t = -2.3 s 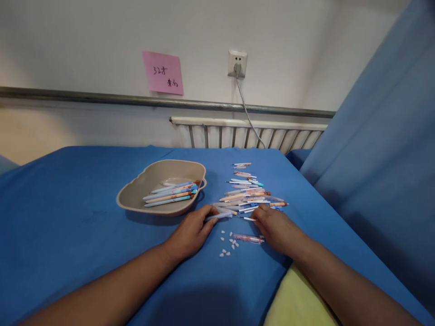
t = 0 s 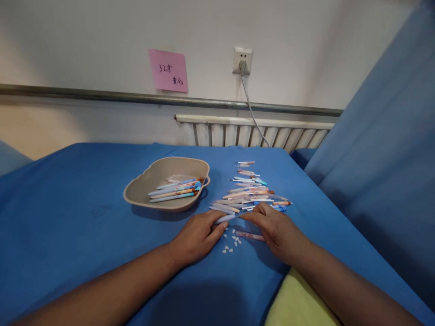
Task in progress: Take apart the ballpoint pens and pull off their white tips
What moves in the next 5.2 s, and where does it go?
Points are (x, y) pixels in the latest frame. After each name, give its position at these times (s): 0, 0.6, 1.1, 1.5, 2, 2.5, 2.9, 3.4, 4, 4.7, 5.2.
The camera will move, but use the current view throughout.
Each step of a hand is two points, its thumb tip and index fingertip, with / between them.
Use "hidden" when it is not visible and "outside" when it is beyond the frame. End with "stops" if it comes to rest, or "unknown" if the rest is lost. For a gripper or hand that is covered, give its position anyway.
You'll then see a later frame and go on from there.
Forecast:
pale blue lower pen barrel: (226, 218) (232, 232) (240, 242) (248, 246) (230, 217) (228, 217) (232, 221) (230, 233) (235, 234) (230, 236) (230, 236)
white ink refill: (241, 214) (244, 230) (254, 240) (262, 241) (239, 206) (238, 208) (243, 213) hidden hidden hidden hidden
pink patterned upper pen barrel: (249, 235) (249, 235) (249, 235) (249, 235) (247, 235) (257, 200) (259, 207) (252, 224) (255, 225) (254, 228) (253, 229)
left hand: (228, 224)/(232, 224) (233, 238)/(238, 234) (246, 250)/(256, 246) (253, 251)/(255, 263) (232, 221)/(236, 224) (232, 220)/(236, 223) (234, 226)/(238, 230) (239, 238)/(243, 237) (238, 241)/(243, 244) (238, 241)/(240, 248) (237, 239)/(237, 250)
right hand: (261, 229)/(239, 218) (252, 233)/(240, 226) (257, 225)/(241, 217) (276, 209)/(243, 212) (258, 235)/(256, 233) (263, 207)/(259, 209) (267, 203)/(267, 211) (254, 223)/(252, 226) (252, 229)/(249, 228) (250, 230)/(249, 231) (248, 230)/(250, 236)

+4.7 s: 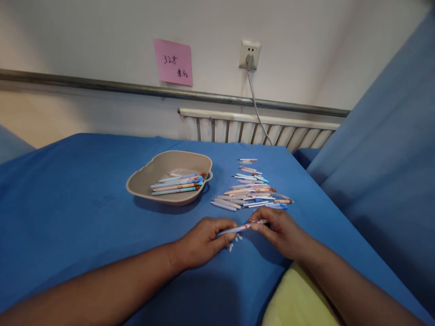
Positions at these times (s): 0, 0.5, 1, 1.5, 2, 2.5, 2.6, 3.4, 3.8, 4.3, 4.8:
pale blue lower pen barrel: (231, 231) (231, 230) (231, 228) (230, 230) (227, 221) (228, 219) (227, 219) (227, 215) stops
pink patterned upper pen barrel: (256, 224) (255, 224) (255, 223) (254, 225) (273, 204) (266, 209) (265, 209) (267, 220) stops
left hand: (239, 236)/(241, 243) (238, 234)/(238, 245) (237, 233)/(237, 240) (237, 232)/(244, 235) (234, 222)/(236, 226) (234, 221)/(235, 225) (234, 221)/(235, 225) (234, 217)/(236, 219) stops
right hand: (252, 226)/(250, 227) (249, 225)/(251, 232) (252, 225)/(252, 227) (251, 227)/(255, 232) (271, 204)/(275, 212) (268, 209)/(269, 213) (265, 211)/(267, 213) (280, 205)/(277, 206) (271, 214)/(267, 214) (280, 203)/(276, 204) (284, 205)/(278, 204)

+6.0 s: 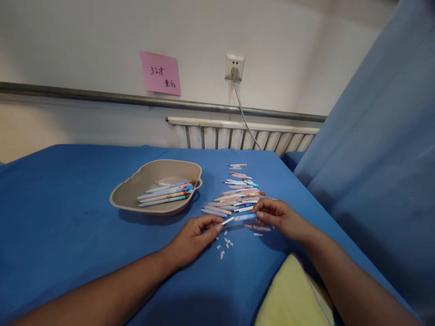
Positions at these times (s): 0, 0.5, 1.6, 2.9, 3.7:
pale blue lower pen barrel: (218, 225) (218, 237) (218, 237) (214, 236) (215, 232)
blue upper pen barrel: (245, 217) (240, 228) (235, 231) (233, 233) (239, 227)
left hand: (225, 228)/(227, 231) (227, 239)/(231, 231) (224, 227)/(222, 247) (225, 223)/(224, 244) (228, 235)/(226, 237)
right hand: (257, 214)/(255, 215) (249, 226)/(247, 227) (240, 233)/(238, 236) (237, 236)/(232, 234) (241, 230)/(235, 218)

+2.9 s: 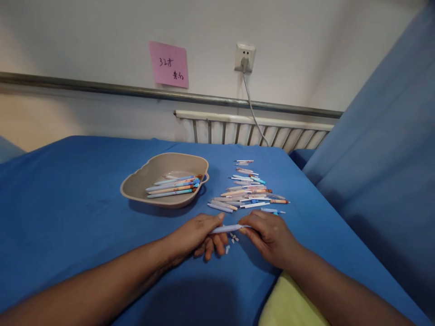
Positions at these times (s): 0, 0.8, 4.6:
pale blue lower pen barrel: (220, 230) (221, 226) (164, 182)
blue upper pen barrel: (239, 227) (245, 223) (186, 177)
left hand: (231, 217)/(229, 238) (234, 229)/(232, 231) (220, 216)/(227, 211)
right hand: (243, 231)/(238, 229) (247, 225)/(241, 213) (274, 197)/(269, 194)

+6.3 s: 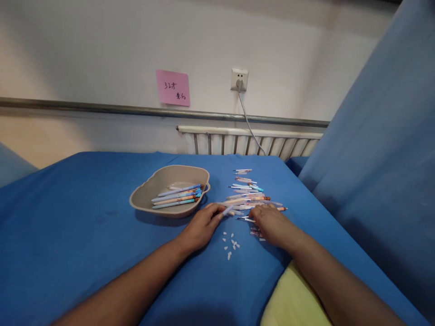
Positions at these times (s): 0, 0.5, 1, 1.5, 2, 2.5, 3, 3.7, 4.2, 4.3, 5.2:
pink patterned upper pen barrel: (258, 234) (258, 234) (258, 234) (258, 234) (258, 234) (258, 234) (258, 234) (259, 233) (260, 232) (259, 232) (256, 203)
pale lavender lower pen barrel: (227, 210) (223, 209) (228, 211) (231, 214) (226, 218) (232, 227) (231, 228) (248, 238) (236, 218) (235, 217) (230, 216)
white ink refill: hidden (252, 212) (254, 201) (252, 212) (245, 216) (251, 224) (250, 227) (258, 233) (244, 209) (243, 210) (237, 208)
left hand: (226, 215)/(231, 214) (226, 214)/(225, 212) (227, 215)/(229, 216) (230, 218)/(232, 216) (233, 222)/(235, 218) (239, 232)/(242, 225) (238, 233)/(243, 228) (250, 243)/(264, 237) (240, 221)/(241, 221) (239, 221)/(240, 220) (234, 218)/(236, 219)
right hand: (259, 228)/(251, 220) (259, 215)/(255, 216) (260, 205)/(259, 207) (257, 212)/(258, 215) (253, 215)/(255, 220) (253, 210)/(247, 210) (254, 212)/(243, 211) (267, 202)/(243, 207) (268, 232)/(268, 234) (269, 234)/(268, 235) (261, 206)/(262, 212)

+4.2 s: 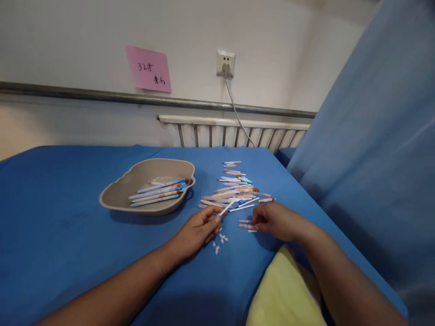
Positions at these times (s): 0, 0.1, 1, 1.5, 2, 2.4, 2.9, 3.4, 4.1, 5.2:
pink patterned upper pen barrel: (247, 226) (247, 226) (243, 197) (242, 212) (247, 205) (247, 206) (239, 216) (240, 217) stops
pale lavender lower pen barrel: (222, 214) (221, 213) (215, 213) (217, 221) (218, 221) (218, 221) (217, 225) stops
white ink refill: (230, 205) (230, 205) (224, 204) (229, 215) (230, 214) (230, 216) hidden hidden hidden hidden
left hand: (226, 217)/(227, 217) (225, 217)/(226, 216) (220, 214)/(223, 215) (223, 223)/(229, 225) (221, 223)/(228, 225) (221, 223)/(228, 226) (224, 230)/(228, 215) (224, 229)/(229, 226) (223, 231)/(228, 226) (226, 233)/(226, 227)
right hand: (255, 226)/(256, 227) (257, 227)/(256, 228) (248, 201)/(249, 206) (244, 208)/(245, 215) (250, 200)/(251, 207) (249, 202)/(249, 208) (236, 215)/(235, 221) (235, 221)/(236, 221) (235, 222)/(235, 223) (234, 223)/(237, 227)

